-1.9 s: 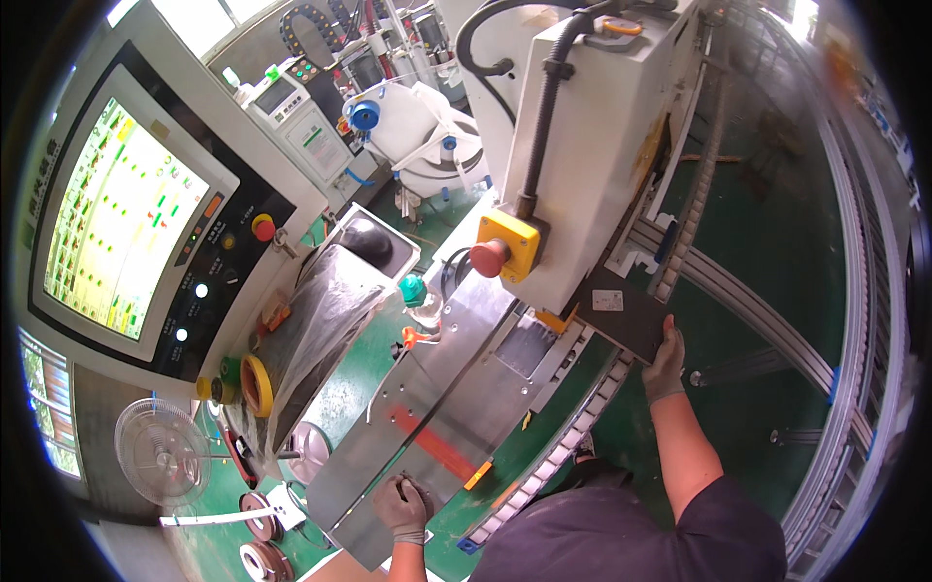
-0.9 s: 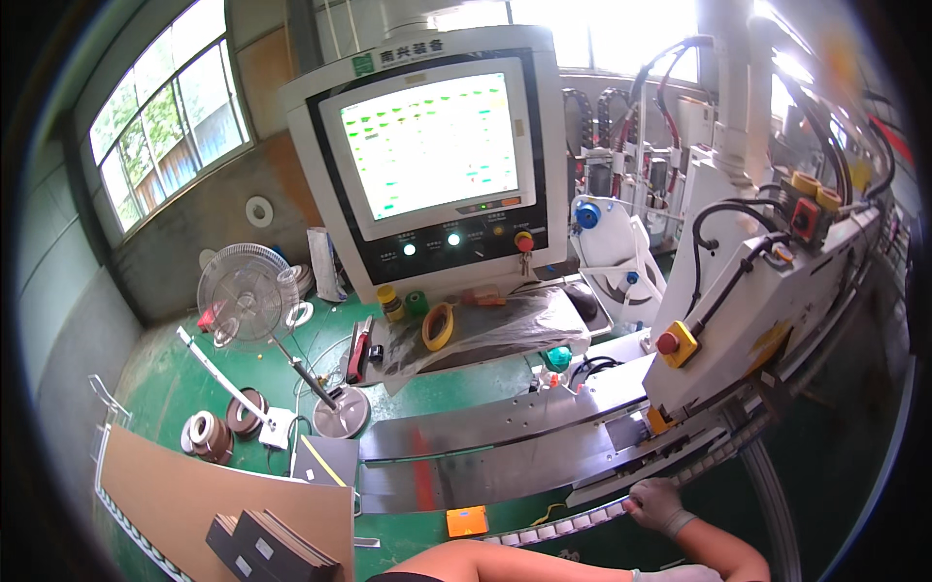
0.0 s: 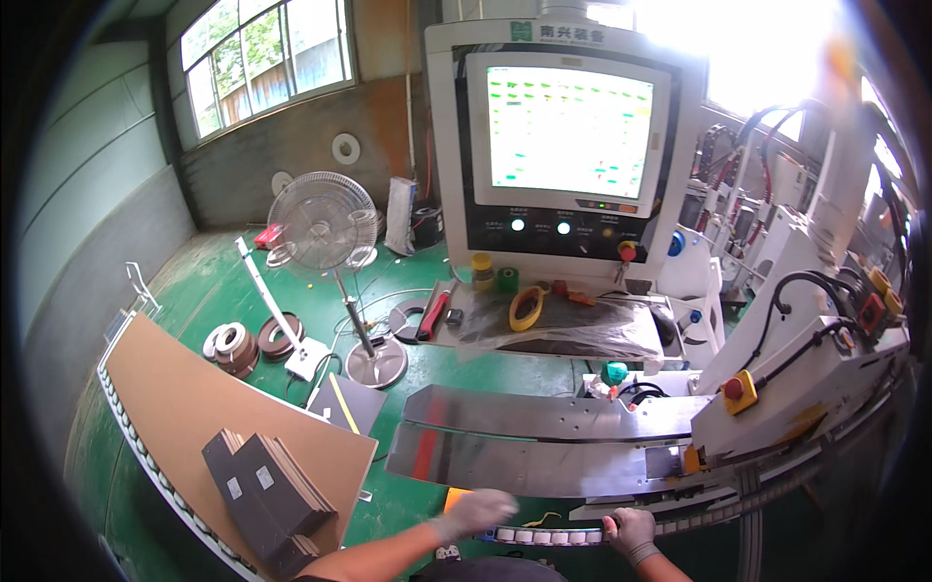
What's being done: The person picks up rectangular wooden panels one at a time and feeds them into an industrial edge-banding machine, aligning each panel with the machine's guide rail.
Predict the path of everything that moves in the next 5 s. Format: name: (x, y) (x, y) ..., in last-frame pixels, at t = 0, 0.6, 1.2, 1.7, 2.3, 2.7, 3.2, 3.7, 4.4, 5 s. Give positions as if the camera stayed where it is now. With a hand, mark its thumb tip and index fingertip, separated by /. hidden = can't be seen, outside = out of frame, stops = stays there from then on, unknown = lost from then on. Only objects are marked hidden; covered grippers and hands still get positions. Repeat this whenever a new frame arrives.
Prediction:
dark gray wooden panel: (271, 485) (264, 485) (272, 487) (385, 476) (626, 510) (661, 489) (702, 481) (745, 482) hidden hidden
dark gray wooden panel: hidden hidden hidden (270, 476) (270, 476) (270, 476) (270, 476) (270, 476) (277, 484) (307, 509)
left hand: (505, 513)/(503, 511) (298, 527)/(311, 534) (302, 526)/(318, 528) (428, 533)/(440, 525) (499, 478)/(497, 475) (493, 480)/(490, 477) (482, 483)/(480, 478) (491, 482)/(489, 473) (287, 528)/(303, 532) (349, 542)/(358, 543)
right hand: (602, 521)/(612, 523) (507, 525)/(518, 525) (496, 527)/(507, 524) (457, 527)/(458, 505) (605, 553)/(599, 549) (634, 542)/(629, 542) (687, 540)/(681, 539) (740, 527)/(737, 518) (516, 539)/(527, 526) (521, 535)/(535, 523)

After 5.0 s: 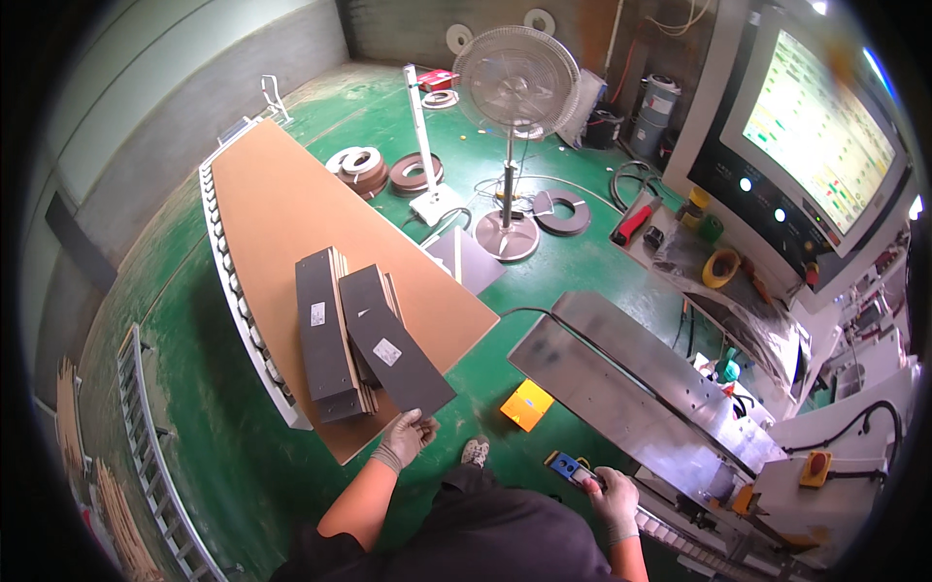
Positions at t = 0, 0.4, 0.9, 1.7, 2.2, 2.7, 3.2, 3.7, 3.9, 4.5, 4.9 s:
dark gray wooden panel: (399, 362) (537, 365) (702, 502) (721, 519) (750, 546) hidden hidden hidden hidden hidden hidden
dark gray wooden panel: (363, 295) (363, 295) (363, 295) (363, 295) (363, 295) (363, 295) (372, 323) (450, 368) (557, 371) (693, 510) (707, 505)
left hand: (415, 408)/(424, 411) (543, 446)/(553, 435) (606, 408)/(607, 405) (611, 393)/(608, 390) (619, 395)/(612, 391) (422, 396)/(426, 406) (359, 357)/(374, 368) (454, 417)/(464, 417) (536, 438)/(547, 439) (620, 406)/(626, 398) (612, 404)/(617, 396)
right hand: (583, 480)/(598, 474) (577, 459)/(578, 441) (645, 542)/(643, 532) (662, 565)/(666, 562) (704, 581)/(713, 576) (652, 506)/(651, 511) (653, 500)/(650, 514) (649, 501)/(650, 509) (625, 487)/(633, 476) (637, 542)/(635, 535) (654, 546)/(649, 541)

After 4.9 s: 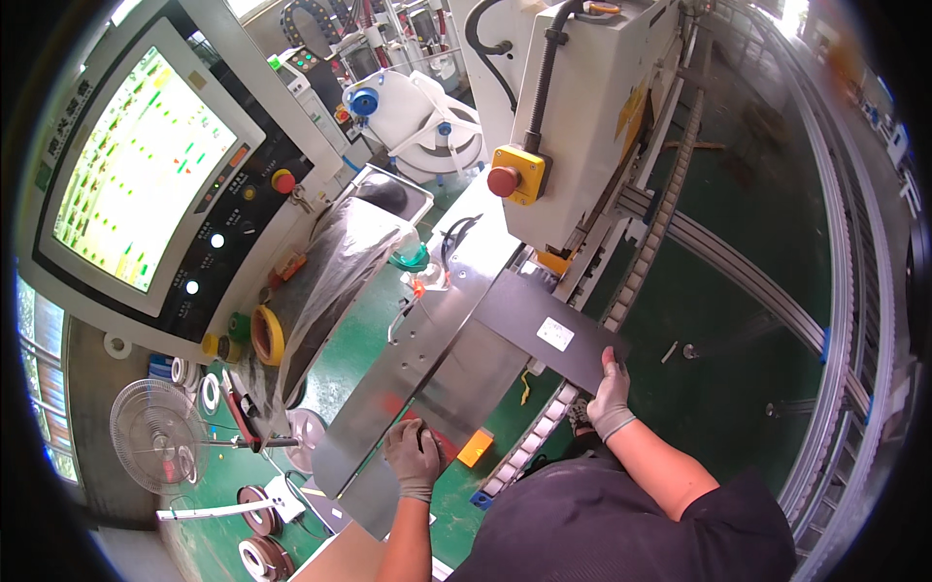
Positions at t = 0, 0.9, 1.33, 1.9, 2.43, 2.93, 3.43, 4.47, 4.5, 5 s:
dark gray wooden panel: (550, 330) (633, 233) hidden hidden hidden hidden hidden hidden hidden hidden
dark gray wooden panel: outside outside outside outside outside (371, 547) (527, 409) (552, 310) (555, 307) (620, 257)
left hand: (427, 434)/(420, 424) (426, 424)/(420, 419) (458, 528)/(439, 529) outside outside (445, 520)/(456, 507) (444, 454)/(437, 443) (430, 458)/(420, 451) stops
right hand: (610, 347)/(605, 346) (676, 252)/(669, 248) (527, 430)/(532, 424) (517, 440)/(523, 433) (515, 442)/(524, 432) (511, 471)/(488, 445) (558, 432)/(550, 434) (619, 340)/(619, 337) (623, 337)/(622, 332) (670, 268)/(658, 263)

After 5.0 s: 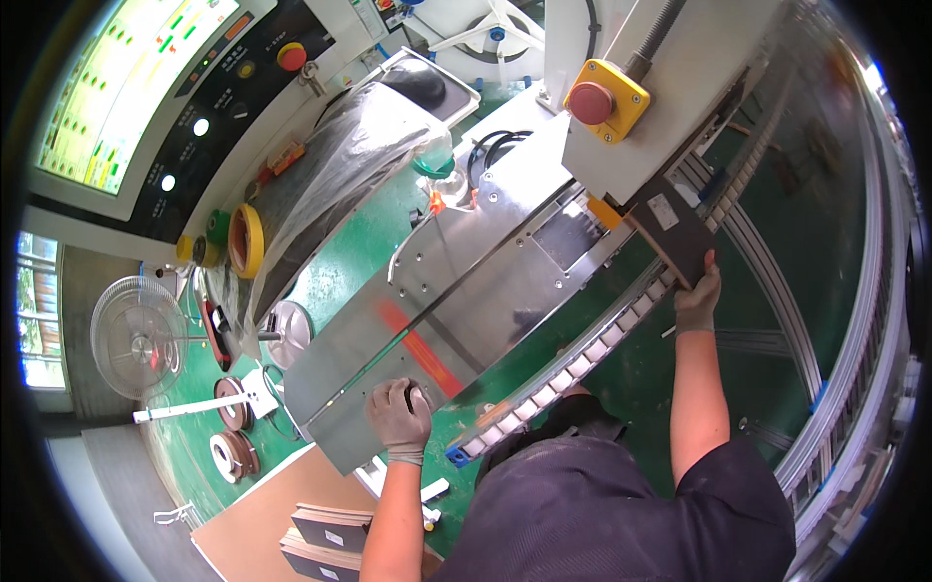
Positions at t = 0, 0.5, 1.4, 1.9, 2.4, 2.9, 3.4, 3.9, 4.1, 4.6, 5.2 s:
dark gray wooden panel: (331, 534) (331, 534) (347, 531) (321, 495) (562, 337) (619, 256) (706, 209) hidden hidden hidden hidden
dark gray wooden panel: hidden hidden (334, 529) (334, 529) (334, 529) (334, 529) (334, 529) (334, 529) (334, 529) (329, 524) (310, 543)
left hand: (415, 393)/(407, 384) (441, 467)/(430, 460) (399, 501)/(403, 490) (496, 459)/(490, 429) (419, 375)/(418, 373) (412, 385)/(409, 383) (415, 377)/(412, 376) (422, 461)/(410, 455) (396, 521)/(412, 512) (374, 508)/(381, 497) (395, 480)/(399, 471)
right hand: (712, 256)/(701, 245) (607, 291)/(609, 279) (527, 342)/(530, 325) (476, 428)/(457, 402) (620, 338)/(610, 328) (672, 290)/(670, 282) (727, 236)/(722, 237) (516, 383)/(526, 374) (525, 368)/(534, 357) (533, 349)/(545, 335) (499, 409)/(499, 394)

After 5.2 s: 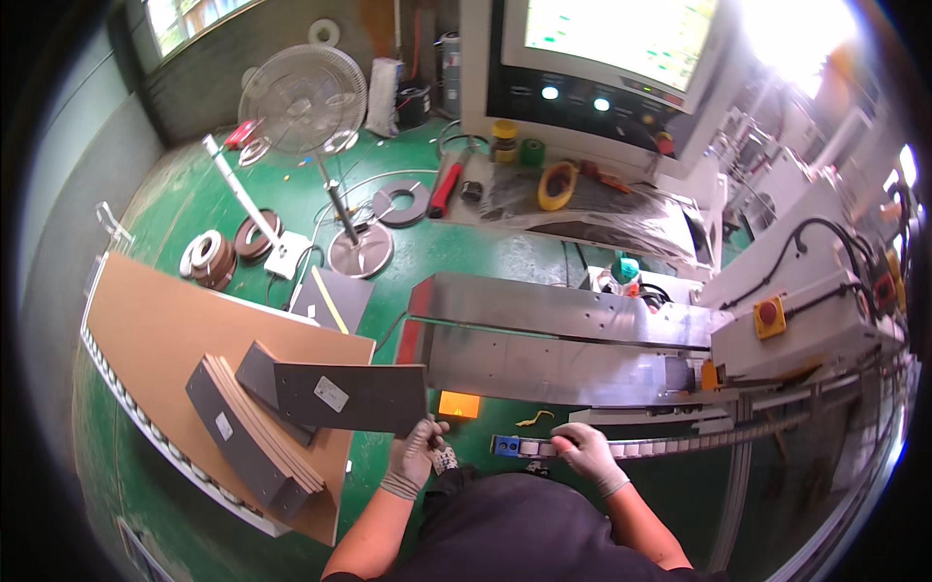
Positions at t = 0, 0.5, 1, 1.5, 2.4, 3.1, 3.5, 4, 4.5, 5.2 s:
dark gray wooden panel: (349, 397) (634, 386) (668, 407) (702, 409) hidden hidden hidden hidden hidden hidden
dark gray wooden panel: (261, 378) (261, 378) (261, 378) (261, 378) (261, 378) (286, 399) (318, 396) (587, 365) (663, 412) (698, 413)
left hand: (427, 424)/(433, 422) (553, 455)/(554, 442) (478, 363)/(474, 351) (471, 366)/(465, 353) (354, 397)/(325, 390) (312, 434)/(310, 442) (338, 419)/(347, 422) (569, 451)/(573, 441) (519, 379)/(520, 367) (503, 383)/(507, 368)
right hand: (555, 442)/(557, 434) (619, 441)/(610, 432) (645, 454)/(639, 452) (686, 466)/(688, 457) (569, 446)/(574, 439) (547, 439)/(558, 436) (539, 441)/(549, 438) (612, 419)/(592, 407) (652, 460)/(645, 458) (697, 464)/(691, 459)

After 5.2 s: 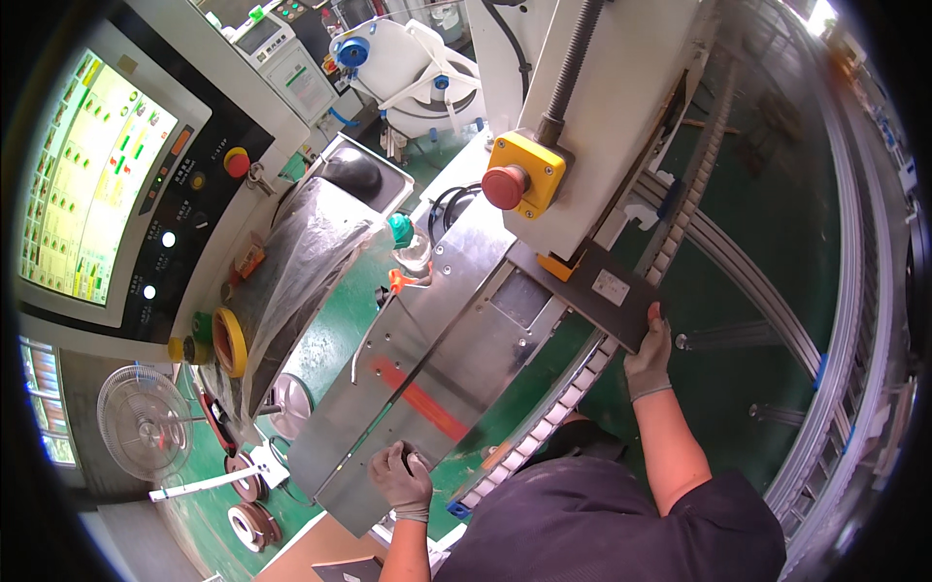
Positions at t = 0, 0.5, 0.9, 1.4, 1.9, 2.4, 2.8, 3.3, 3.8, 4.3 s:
dark gray wooden panel: (597, 287) (655, 217) hidden hidden hidden hidden hidden hidden hidden hidden
wide dark gray wooden panel: (348, 573) (348, 573) (348, 573) (356, 565) (392, 529) (349, 552) (384, 469) (547, 354) (573, 314) (646, 243)
left hand: (411, 458)/(400, 445) (413, 449)/(401, 437) (397, 504)/(368, 506) (409, 537)/(389, 550) (427, 526)/(434, 516) (362, 561)/(357, 549) (428, 477)/(425, 458) (418, 452)/(408, 440) (411, 463)/(401, 450) (411, 463)/(401, 451)
right hand: (658, 304)/(650, 299) (695, 246)/(683, 239) (536, 402)/(537, 390) (499, 442)/(509, 426) (501, 439)/(508, 428) (497, 440)/(500, 428) (475, 428)/(462, 427) (606, 372)/(596, 369) (642, 337)/(631, 328) (693, 261)/(679, 253)

